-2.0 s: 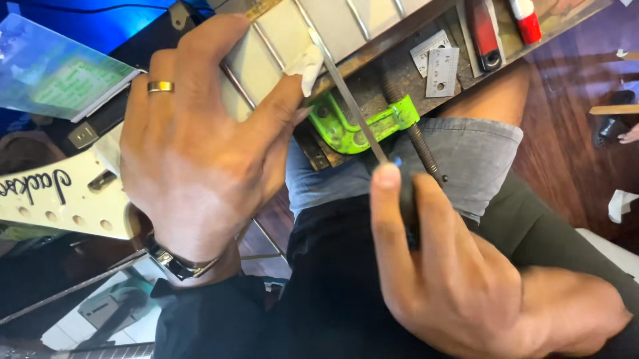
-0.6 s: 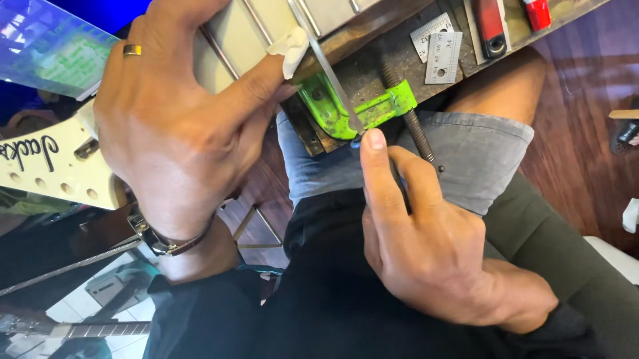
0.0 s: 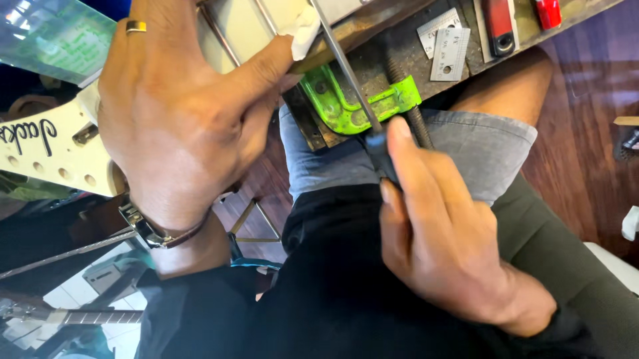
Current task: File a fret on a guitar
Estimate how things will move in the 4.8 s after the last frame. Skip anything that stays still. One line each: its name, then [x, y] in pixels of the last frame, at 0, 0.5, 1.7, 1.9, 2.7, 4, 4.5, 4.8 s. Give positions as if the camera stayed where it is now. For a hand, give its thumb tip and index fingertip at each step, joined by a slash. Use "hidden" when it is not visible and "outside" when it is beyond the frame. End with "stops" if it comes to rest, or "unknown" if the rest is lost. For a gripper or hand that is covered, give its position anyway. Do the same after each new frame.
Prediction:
metal file with black and blue handle: [376, 129] [367, 127] [362, 114] [318, 37] [414, 123] [357, 110] [378, 139] [386, 108]
left hand: [291, 50]/[281, 43] [300, 50]/[275, 56] [293, 61]/[273, 34] [293, 65]/[264, 39] [331, 102]/[289, 68] [261, 34]/[272, 60] [263, 39]/[281, 53] [272, 32]/[285, 51]
right hand: [390, 185]/[401, 130] [380, 187]/[386, 130] [373, 164]/[376, 104] [362, 100]/[347, 15] [442, 182]/[447, 111] [377, 171]/[384, 113] [393, 188]/[400, 140] [412, 162]/[417, 101]

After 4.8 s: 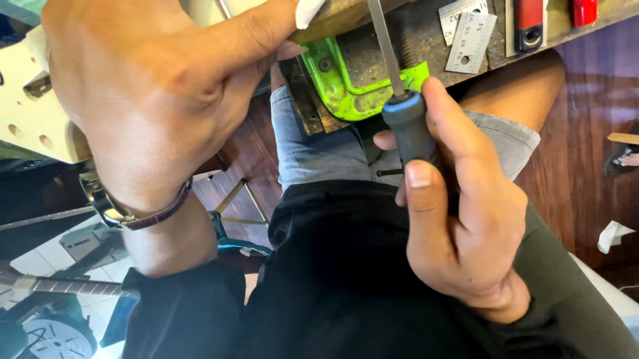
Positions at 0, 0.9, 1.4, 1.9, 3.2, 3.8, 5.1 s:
metal file with black and blue handle: [399, 94] [363, 64] [387, 120] [394, 140] [373, 27] outside [391, 98]
left hand: outside/[288, 14] outside outside/[294, 4] outside [281, 4]/outside outside [289, 27]/outside
right hand: [421, 159]/[436, 89] [382, 130]/[387, 65] [404, 181]/[420, 120] [412, 201]/[413, 130] [403, 99]/[415, 21] [368, 67]/outside [413, 164]/[417, 97]

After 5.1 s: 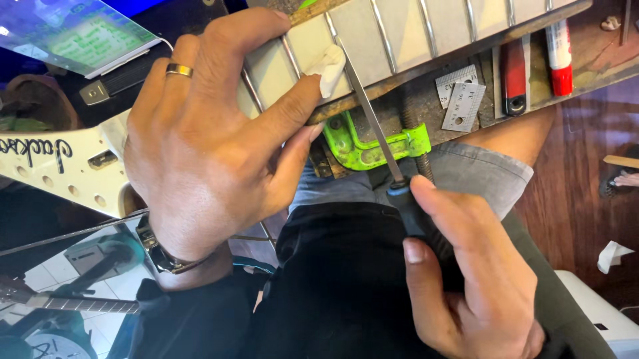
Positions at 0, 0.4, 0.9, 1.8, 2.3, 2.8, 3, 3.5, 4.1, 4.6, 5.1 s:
metal file with black and blue handle: [397, 178] [381, 114] [375, 138] [389, 170] [385, 145] [375, 139] [397, 153] [372, 149] [394, 155] [364, 103] [380, 140]
left hand: [312, 113]/[310, 79] [312, 107]/[307, 82] [315, 111]/[308, 78] [314, 84]/[321, 105] [317, 93]/[316, 110] [316, 91]/[313, 107] [307, 91]/[312, 107] [314, 87]/[316, 105] [309, 93]/[314, 103] [310, 96]/[316, 85] [314, 99]/[311, 84]
right hand: [416, 233]/[419, 182] [405, 185]/[412, 110] [394, 204]/[397, 132] [411, 231]/[421, 165] [405, 202]/[413, 140] [390, 203]/[398, 137] [408, 215]/[421, 150] [384, 220]/[391, 166] [415, 219]/[423, 150] [389, 188]/[394, 107] [407, 216]/[406, 139]

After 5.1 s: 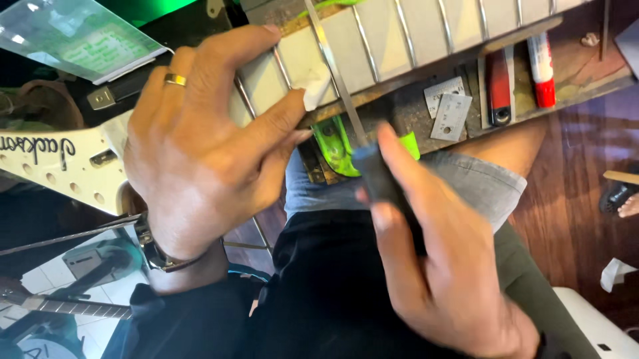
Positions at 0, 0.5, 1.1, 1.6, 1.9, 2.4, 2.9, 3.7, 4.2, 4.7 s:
metal file with black and blue handle: [363, 144] [396, 108] [387, 179] [366, 148] [358, 133] [369, 140] [414, 190] [455, 134] [460, 175] [395, 196]
left hand: [304, 105]/[300, 91] [317, 118]/[288, 93] [303, 114]/[309, 115] [291, 96]/[305, 113] [299, 91]/[303, 109] [305, 99]/[287, 96] [329, 99]/[333, 95] [336, 108]/[316, 88] [324, 128]/[281, 51] [340, 124]/[282, 69]
right hand: [388, 216]/[389, 143] [422, 174]/[427, 105] [408, 236]/[412, 171] [389, 216]/[391, 148] [382, 197]/[385, 135] [400, 196]/[398, 130] [434, 242]/[439, 184] [466, 196]/[480, 132] [472, 234]/[483, 171] [403, 255]/[418, 202]

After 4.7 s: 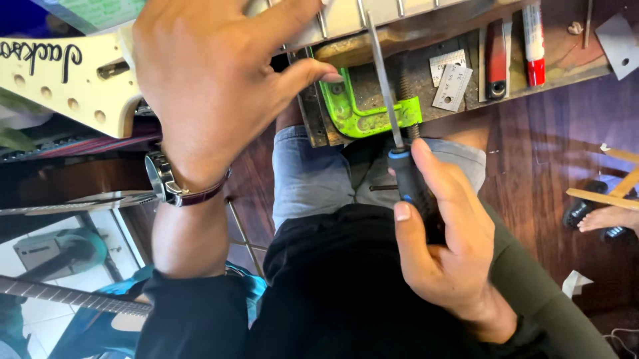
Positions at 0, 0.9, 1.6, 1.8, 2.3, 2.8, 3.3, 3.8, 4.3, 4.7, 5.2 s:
metal file with black and blue handle: [399, 145] [385, 148] [369, 74] [374, 96] [383, 142] [386, 135] [373, 82] [361, 28] [360, 32] [385, 150] [465, 188]
left hand: [349, 78]/[303, 5] [320, 52]/[322, 36] [336, 44]/[315, 22] [339, 48]/[320, 24] [324, 27]/[333, 31] [322, 32]/[333, 33] [326, 46]/[324, 24] [331, 43]/[319, 27] [333, 37]/[319, 23] [319, 37]/[321, 38] [315, 57]/[313, 52]
right hand: [404, 204]/[421, 149] [390, 198]/[393, 156] [377, 135]/[364, 93] [372, 134]/[362, 95] [390, 189]/[395, 151] [399, 171]/[400, 126] [381, 131]/[386, 78] [369, 122]/[372, 42] [364, 94]/[350, 39] [398, 194]/[394, 159] [471, 234]/[486, 188]

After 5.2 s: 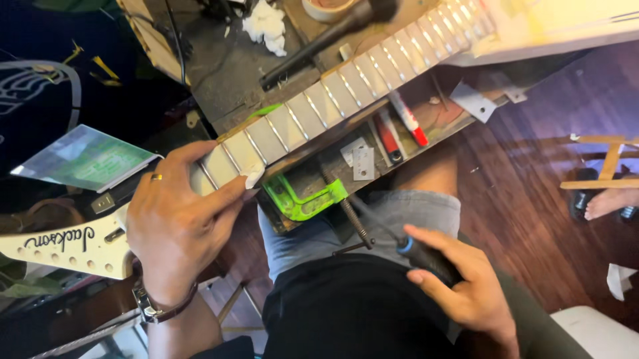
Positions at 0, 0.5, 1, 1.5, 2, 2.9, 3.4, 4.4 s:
metal file with black and blue handle: [398, 239] [416, 277] [406, 283] [394, 307] [388, 243] [315, 231] [317, 227] [307, 219]
left hand: [247, 186]/[244, 184] [250, 186]/[240, 181] [256, 188]/[240, 174] [256, 187]/[236, 167] [257, 187]/[231, 171] [250, 176]/[238, 175] [240, 171]/[249, 179] [239, 169]/[248, 177]
right hand: [414, 276]/[414, 235] [441, 291]/[414, 265] [437, 291]/[400, 272] [429, 313]/[390, 291] [416, 270]/[393, 224] [330, 267]/[324, 235] [340, 267]/[318, 238] [325, 257]/[315, 223]

